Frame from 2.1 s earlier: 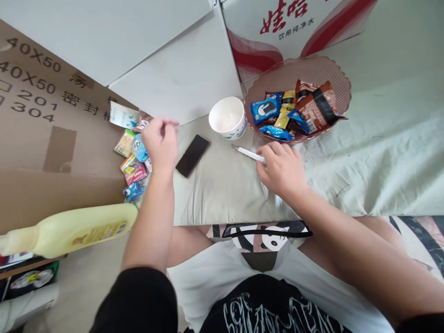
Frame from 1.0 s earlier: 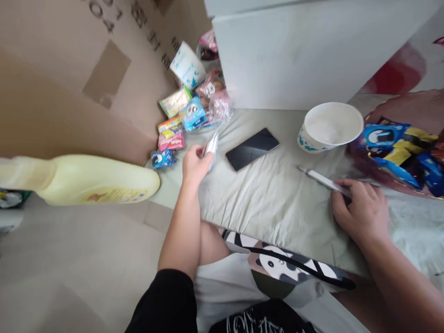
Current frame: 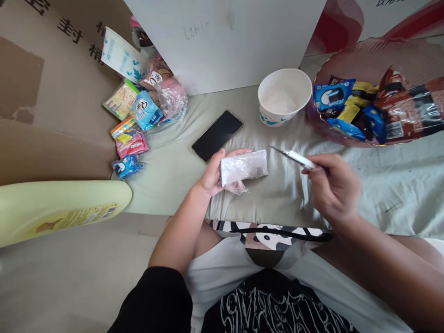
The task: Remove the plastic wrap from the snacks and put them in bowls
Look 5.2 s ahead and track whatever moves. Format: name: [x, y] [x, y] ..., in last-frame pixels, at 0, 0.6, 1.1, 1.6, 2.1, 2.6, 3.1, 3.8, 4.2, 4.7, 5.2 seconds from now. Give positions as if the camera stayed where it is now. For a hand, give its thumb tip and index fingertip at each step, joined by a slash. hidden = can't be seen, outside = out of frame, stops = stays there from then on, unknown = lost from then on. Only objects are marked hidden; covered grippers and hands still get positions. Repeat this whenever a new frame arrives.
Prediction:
white utility knife: [302, 160] [274, 170] [265, 173] [272, 167] [282, 160] [283, 160] hidden hidden hidden [288, 163] [288, 163]
white snack packets: [244, 166] [250, 159] [252, 162] [245, 159] [236, 151] [222, 140] [256, 172] [258, 176] [260, 171] [262, 173] [258, 179]
clear plastic wrap: [242, 172] [250, 161] [250, 164] [245, 160] [236, 152] [222, 141] [257, 174] [258, 176] [262, 172] [263, 177] [253, 186]
left hand: [229, 149]/[251, 152] [248, 169]/[236, 148] [251, 180]/[240, 155] [240, 169]/[229, 151] [227, 164]/[217, 143] [215, 156]/[208, 137] [241, 179]/[239, 157] [231, 168]/[241, 164] [222, 161]/[225, 157] [246, 191]/[241, 200] [227, 175]/[217, 189]
right hand: [309, 170]/[296, 165] [287, 174]/[276, 171] [278, 176]/[266, 173] [287, 171]/[274, 166] [296, 164]/[285, 161] [294, 165]/[286, 162] [292, 183]/[286, 158] [288, 179]/[276, 172] [305, 171]/[295, 172] [294, 177]/[289, 183] [291, 174]/[289, 180]

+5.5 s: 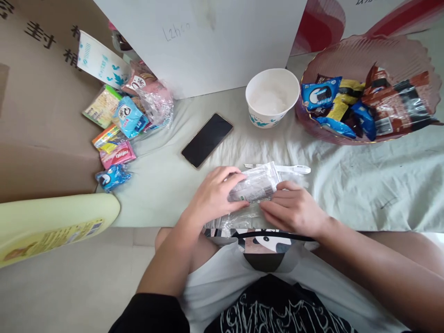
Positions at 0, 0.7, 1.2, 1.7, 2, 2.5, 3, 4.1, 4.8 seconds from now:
white snack packets: [255, 184] [252, 182] [259, 195] [266, 195] [269, 189] [298, 168] outside [351, 100] [351, 100]
clear plastic wrap: [246, 205] [247, 195] [264, 193] [272, 198] [259, 194] [237, 176] [239, 178] [256, 185] [263, 171]
left hand: [245, 198]/[245, 180] [233, 175]/[232, 182] [259, 191]/[249, 200] [249, 183]/[256, 187] [241, 177]/[252, 183] [217, 154]/[213, 172] [222, 154]/[213, 174] [212, 155]/[227, 158] [209, 146]/[214, 162]
right hand: [265, 203]/[268, 211] [269, 192]/[266, 190] [262, 198]/[265, 195] [269, 200]/[276, 189] [273, 196]/[282, 174] [299, 175]/[314, 157] outside [297, 175]/[302, 197] [326, 147]/[327, 136]

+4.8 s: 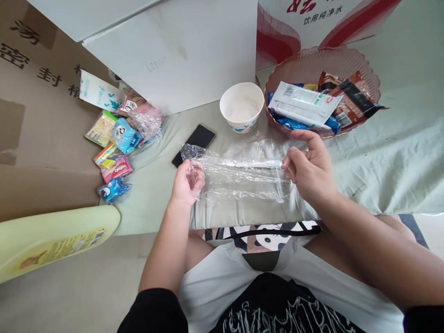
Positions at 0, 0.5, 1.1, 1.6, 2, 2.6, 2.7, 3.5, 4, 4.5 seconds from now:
clear plastic wrap: [239, 172] [236, 172] [233, 172] [234, 169] [234, 171] [235, 170] [235, 169] [236, 181] [239, 200] [243, 194]
left hand: [191, 155]/[198, 168] [189, 162]/[178, 160] [199, 164]/[193, 157] [197, 163]/[194, 160] [197, 161]/[196, 160] [193, 160]/[194, 159] [195, 161]/[192, 155] [183, 157]/[180, 167] [208, 167]/[203, 175] [180, 154]/[214, 159]
right hand: [288, 146]/[289, 136] [285, 149]/[281, 151] [279, 155]/[276, 140] [286, 151]/[282, 154] [285, 155]/[282, 155] [284, 156]/[280, 156] [285, 154]/[279, 152] [282, 159]/[286, 158] [292, 150]/[272, 153] [247, 190]/[239, 170]

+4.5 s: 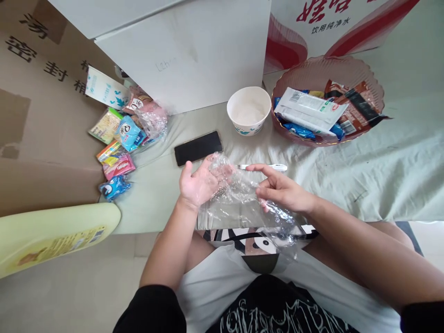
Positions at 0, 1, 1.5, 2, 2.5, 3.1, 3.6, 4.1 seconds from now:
clear plastic wrap: [248, 196] [237, 174] [239, 176] [240, 181] [239, 181] [239, 181] [239, 183] [239, 170]
left hand: [187, 154]/[219, 160] [224, 169]/[218, 158] [230, 178]/[220, 153] [233, 183]/[228, 158] [231, 176]/[222, 161] [235, 180]/[230, 170] [234, 179]/[236, 175] [201, 170]/[194, 164]
right hand: [253, 192]/[244, 172] [257, 174]/[260, 175] [255, 178]/[257, 181] [254, 179]/[256, 182] [253, 180]/[255, 184] [252, 186]/[251, 186] [253, 183]/[247, 177] [256, 181]/[254, 185]

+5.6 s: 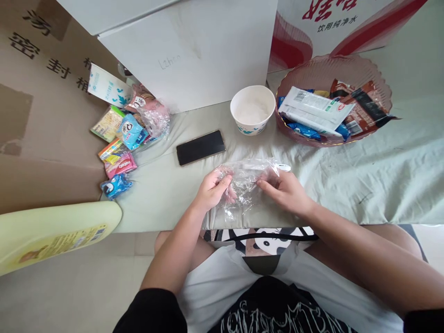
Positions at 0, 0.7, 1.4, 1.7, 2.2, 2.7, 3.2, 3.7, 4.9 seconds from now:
clear plastic wrap: [244, 185] [243, 180] [249, 198] [247, 196] [235, 181] [236, 98] [248, 96] [259, 95] [259, 95]
plastic-wrapped dark blue snack: [116, 186] [116, 186] [116, 186] [116, 186] [116, 186] [116, 186] [116, 186] [116, 186] [127, 182]
left hand: [234, 175]/[233, 175] [228, 175]/[224, 175] [252, 201]/[253, 189] [250, 205]/[250, 180] [240, 182]/[236, 176] [233, 109]/[222, 109] [248, 112]/[249, 108] [188, 103]/[188, 108] [138, 182]/[132, 176]
right hand: [256, 182]/[262, 186] [259, 183]/[259, 186] [253, 206]/[251, 202] [261, 207]/[252, 196] [258, 199]/[250, 196] [270, 182]/[264, 187] [281, 171]/[273, 175] [273, 171]/[267, 164] [265, 172]/[264, 168]

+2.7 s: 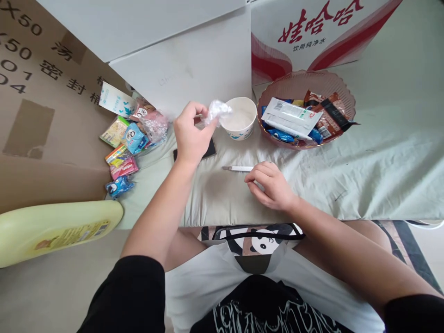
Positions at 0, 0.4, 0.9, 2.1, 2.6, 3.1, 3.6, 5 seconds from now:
white utility knife: [246, 168] [246, 168] [248, 167] [246, 172] [247, 171] [241, 174] [234, 178] [247, 164]
clear plastic wrap: [217, 111] [229, 109] [240, 107] stops
plastic-wrapped dark blue snack: [120, 187] [120, 187] [120, 187] [129, 183] [198, 176] [212, 172] [213, 177] [224, 184]
left hand: [216, 120]/[206, 120] [236, 121]/[236, 118] [181, 115]/[181, 119] [139, 184]/[134, 178] [196, 171]/[206, 156] [207, 176]/[222, 157] [203, 162]/[228, 165] [221, 179]/[227, 173]
right hand: [250, 182]/[246, 186] [258, 172]/[252, 175] [256, 173]/[251, 167] [251, 174]/[251, 170] [251, 174]/[249, 170] [250, 174]/[242, 172] [246, 178]/[236, 176] [239, 187]/[234, 178]

